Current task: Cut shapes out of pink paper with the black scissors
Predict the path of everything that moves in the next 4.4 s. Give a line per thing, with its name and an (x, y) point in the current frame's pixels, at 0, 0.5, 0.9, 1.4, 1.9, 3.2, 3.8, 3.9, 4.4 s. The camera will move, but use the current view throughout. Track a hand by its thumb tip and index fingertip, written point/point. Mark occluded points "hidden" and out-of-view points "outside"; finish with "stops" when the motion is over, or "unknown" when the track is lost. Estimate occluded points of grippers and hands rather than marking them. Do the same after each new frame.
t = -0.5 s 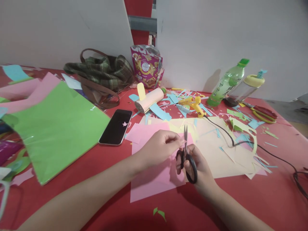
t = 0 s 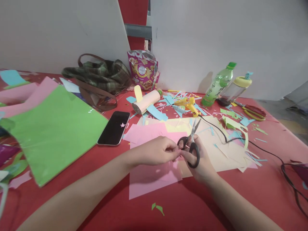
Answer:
black scissors: (191, 141) (194, 139) (194, 140) (191, 141) (192, 139) (197, 138) (187, 147) (183, 149) (184, 152)
small pink paper piece: (180, 151) (181, 147) (182, 148) (179, 149) (178, 146) (182, 145) (176, 131) (173, 129) (175, 131)
left hand: (182, 153)/(173, 163) (180, 151)/(171, 158) (182, 151)/(171, 158) (181, 149)/(173, 156) (179, 155)/(175, 152) (186, 149)/(182, 155) (175, 131)/(170, 141) (173, 129)/(169, 140) (174, 132)/(172, 143)
right hand: (181, 152)/(189, 145) (184, 149)/(194, 143) (184, 150)/(195, 143) (181, 152)/(192, 144) (183, 148)/(194, 142) (186, 148)/(197, 142) (189, 155)/(187, 150) (188, 160)/(185, 152) (192, 164)/(185, 155)

